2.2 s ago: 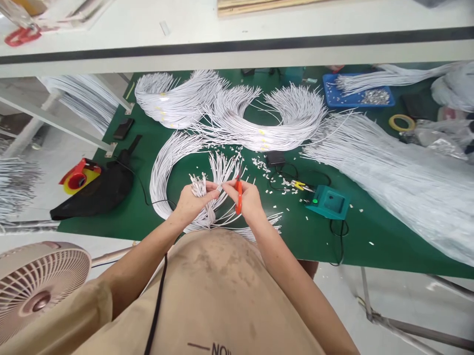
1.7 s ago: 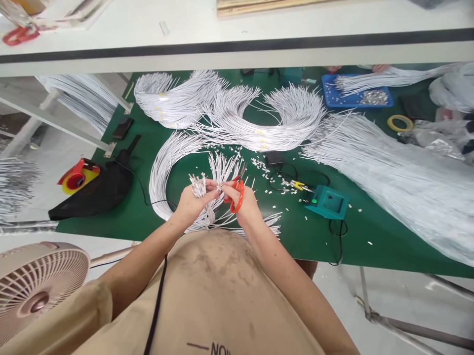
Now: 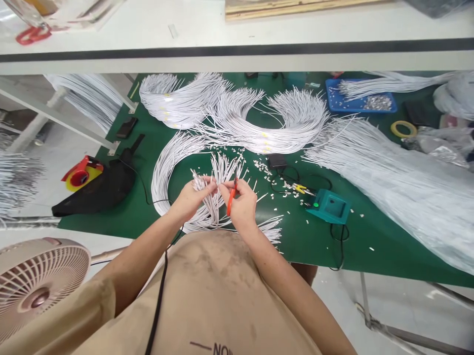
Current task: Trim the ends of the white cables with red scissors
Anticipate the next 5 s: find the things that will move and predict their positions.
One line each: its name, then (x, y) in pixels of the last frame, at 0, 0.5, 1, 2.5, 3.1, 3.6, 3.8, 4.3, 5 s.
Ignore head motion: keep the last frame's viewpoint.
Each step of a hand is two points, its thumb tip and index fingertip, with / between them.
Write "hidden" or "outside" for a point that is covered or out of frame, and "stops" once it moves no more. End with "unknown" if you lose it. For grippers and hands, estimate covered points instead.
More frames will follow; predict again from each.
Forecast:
red-handled scissors: (233, 194) (236, 191) (231, 196) (245, 188) (238, 189) (229, 196) (227, 196) (229, 197) (242, 193)
left hand: (217, 185)/(216, 184) (222, 193)/(213, 191) (220, 191)/(211, 191) (224, 195)/(215, 194) (221, 197)/(219, 187) (218, 192)/(216, 186) (218, 191)/(217, 188) stops
right hand: (223, 186)/(221, 188) (221, 185)/(219, 187) (229, 196)/(232, 200) (233, 181)/(233, 183) (220, 183)/(218, 185) (224, 194)/(226, 196) (223, 195)/(227, 197) (227, 196)/(230, 199) (227, 188)/(227, 190)

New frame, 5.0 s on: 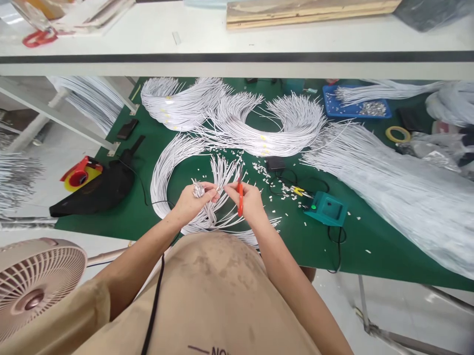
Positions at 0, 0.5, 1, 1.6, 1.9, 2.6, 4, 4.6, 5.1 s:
red-handled scissors: (241, 194) (238, 193) (240, 192) (240, 193) (243, 192) (245, 190) (231, 201) (238, 193) (238, 196)
left hand: (217, 191)/(219, 190) (219, 193)/(221, 198) (220, 194)/(222, 194) (223, 196)/(222, 183) (222, 194)/(223, 184) (226, 199)/(224, 193) (221, 195)/(216, 185) (224, 197)/(218, 185) (227, 199)/(226, 186)
right hand: (226, 189)/(226, 191) (224, 188)/(218, 189) (226, 189)/(222, 190) (226, 185)/(224, 190) (233, 186)/(229, 188) (233, 180)/(229, 182) (229, 202)/(233, 206) (223, 189)/(222, 190) (224, 192)/(220, 191)

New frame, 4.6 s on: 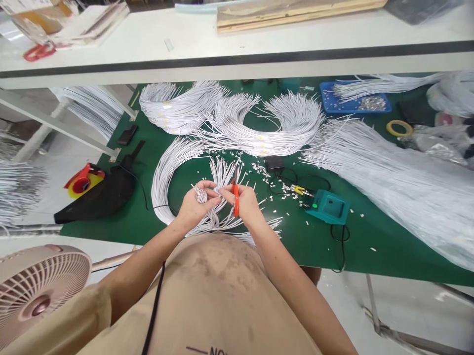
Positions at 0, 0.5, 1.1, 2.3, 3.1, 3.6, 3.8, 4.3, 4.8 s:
left hand: (221, 198)/(216, 187) (224, 200)/(223, 188) (222, 198)/(219, 190) (218, 193)/(219, 190) (218, 193)/(220, 196) (221, 194)/(219, 193) (222, 194)/(220, 190) (220, 193)/(218, 183) (222, 199)/(225, 185)
right hand: (221, 190)/(219, 191) (222, 193)/(217, 193) (225, 185)/(220, 183) (226, 197)/(230, 199) (224, 199)/(230, 202) (224, 189)/(221, 187) (225, 189)/(221, 187) (224, 190)/(221, 188) (229, 185)/(228, 185)

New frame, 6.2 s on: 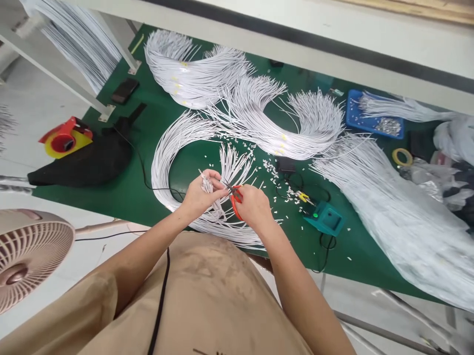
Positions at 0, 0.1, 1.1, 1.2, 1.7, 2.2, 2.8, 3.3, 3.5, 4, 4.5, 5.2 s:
red-handled scissors: (236, 196) (233, 195) (240, 192) (241, 193) (243, 196) (254, 192) (265, 187) (230, 187) (239, 185) (248, 189) (254, 182) (241, 188)
small bunch of white cables: (207, 185) (204, 184) (214, 178) (215, 178) (218, 184) (222, 187) (221, 185) (220, 181) (214, 178) (218, 176) stops
left hand: (228, 191)/(220, 180) (225, 189)/(218, 178) (231, 186)/(229, 172) (232, 187)/(229, 173) (236, 189)/(235, 189) (242, 193)/(236, 191) (243, 190)/(242, 181) (239, 194)/(239, 174) (236, 190)/(235, 175) (237, 179)/(235, 179) (240, 185)/(232, 176) (239, 183)/(234, 181)
right hand: (234, 195)/(237, 200) (233, 193)/(236, 198) (239, 192)/(244, 194) (240, 192)/(245, 195) (241, 197)/(247, 200) (246, 186)/(241, 184) (257, 178)/(253, 178) (230, 186)/(229, 189) (232, 182)/(230, 185) (237, 180)/(234, 179) (239, 176)/(237, 179) (241, 189)/(243, 193)

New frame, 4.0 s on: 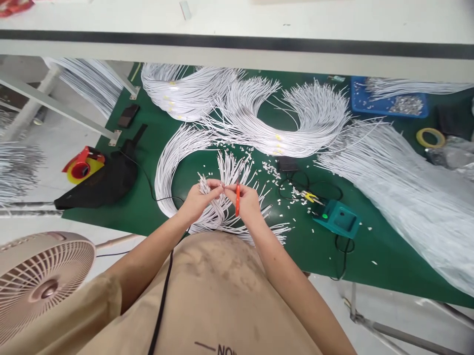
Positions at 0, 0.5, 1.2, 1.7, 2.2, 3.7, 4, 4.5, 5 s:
left hand: (223, 188)/(223, 188) (226, 194)/(220, 185) (226, 192)/(223, 190) (226, 191)/(224, 188) (228, 193)/(228, 183) (217, 188)/(220, 179) (222, 184)/(220, 179) (224, 187)/(225, 181) (225, 188)/(223, 184)
right hand: (225, 189)/(223, 188) (224, 185)/(223, 188) (232, 197)/(236, 201) (230, 185)/(229, 188) (228, 187)/(225, 186) (225, 191)/(225, 195) (224, 193)/(223, 195) (226, 180)/(224, 181) (234, 192)/(237, 197)

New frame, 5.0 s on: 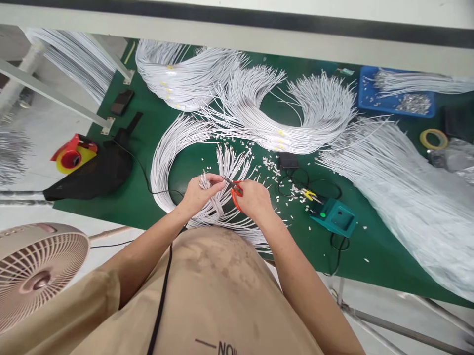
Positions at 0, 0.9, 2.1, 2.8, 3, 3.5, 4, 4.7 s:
red-handled scissors: (236, 189) (245, 185) (233, 184) (232, 189) (234, 188) (232, 190) (236, 193) (242, 185)
right hand: (234, 189)/(237, 194) (229, 179)/(228, 179) (223, 180)/(222, 179) (228, 187)/(230, 190) (233, 188)/(235, 191) (232, 191)/(235, 193) (231, 190)/(234, 195) (228, 180)/(226, 182)

